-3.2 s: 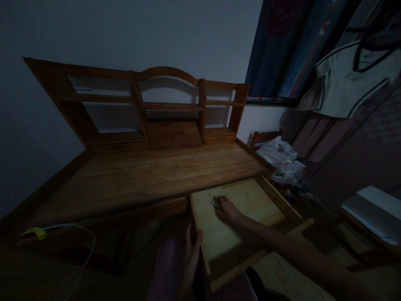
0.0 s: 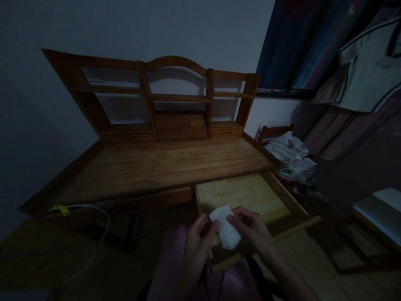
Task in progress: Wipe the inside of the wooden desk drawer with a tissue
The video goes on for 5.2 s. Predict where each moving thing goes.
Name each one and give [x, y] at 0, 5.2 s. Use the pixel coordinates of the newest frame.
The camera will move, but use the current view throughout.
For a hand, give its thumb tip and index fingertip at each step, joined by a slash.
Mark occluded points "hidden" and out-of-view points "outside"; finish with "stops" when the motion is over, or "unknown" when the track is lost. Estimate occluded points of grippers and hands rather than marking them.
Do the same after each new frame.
left hand: [221, 220]/[219, 220] [186, 195]/[200, 194]

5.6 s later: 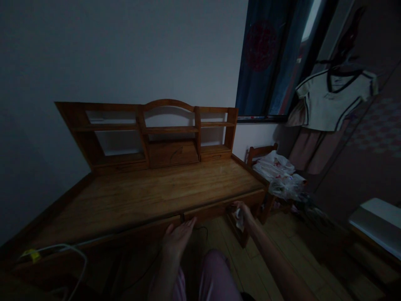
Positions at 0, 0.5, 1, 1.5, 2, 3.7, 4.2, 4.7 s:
white tissue: [239, 217] [239, 219] [228, 219] [220, 198] [222, 185] stops
left hand: [177, 223]/[189, 219] [187, 220]/[193, 216] [223, 212]/[222, 216] [217, 197]/[212, 194] [219, 187]/[219, 178] [218, 244]/[219, 236] unknown
right hand: [237, 207]/[236, 204] [236, 201]/[233, 208] [232, 223]/[231, 216] [228, 196]/[228, 193] [228, 184]/[227, 181] [240, 231]/[239, 228] [231, 221]/[233, 222] [230, 196]/[228, 203]

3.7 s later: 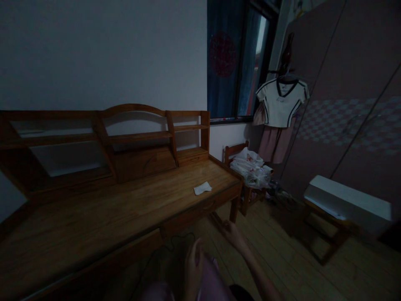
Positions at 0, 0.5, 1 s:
right hand: [221, 229]/[220, 226] [213, 221]/[216, 222] [210, 197]/[209, 204]

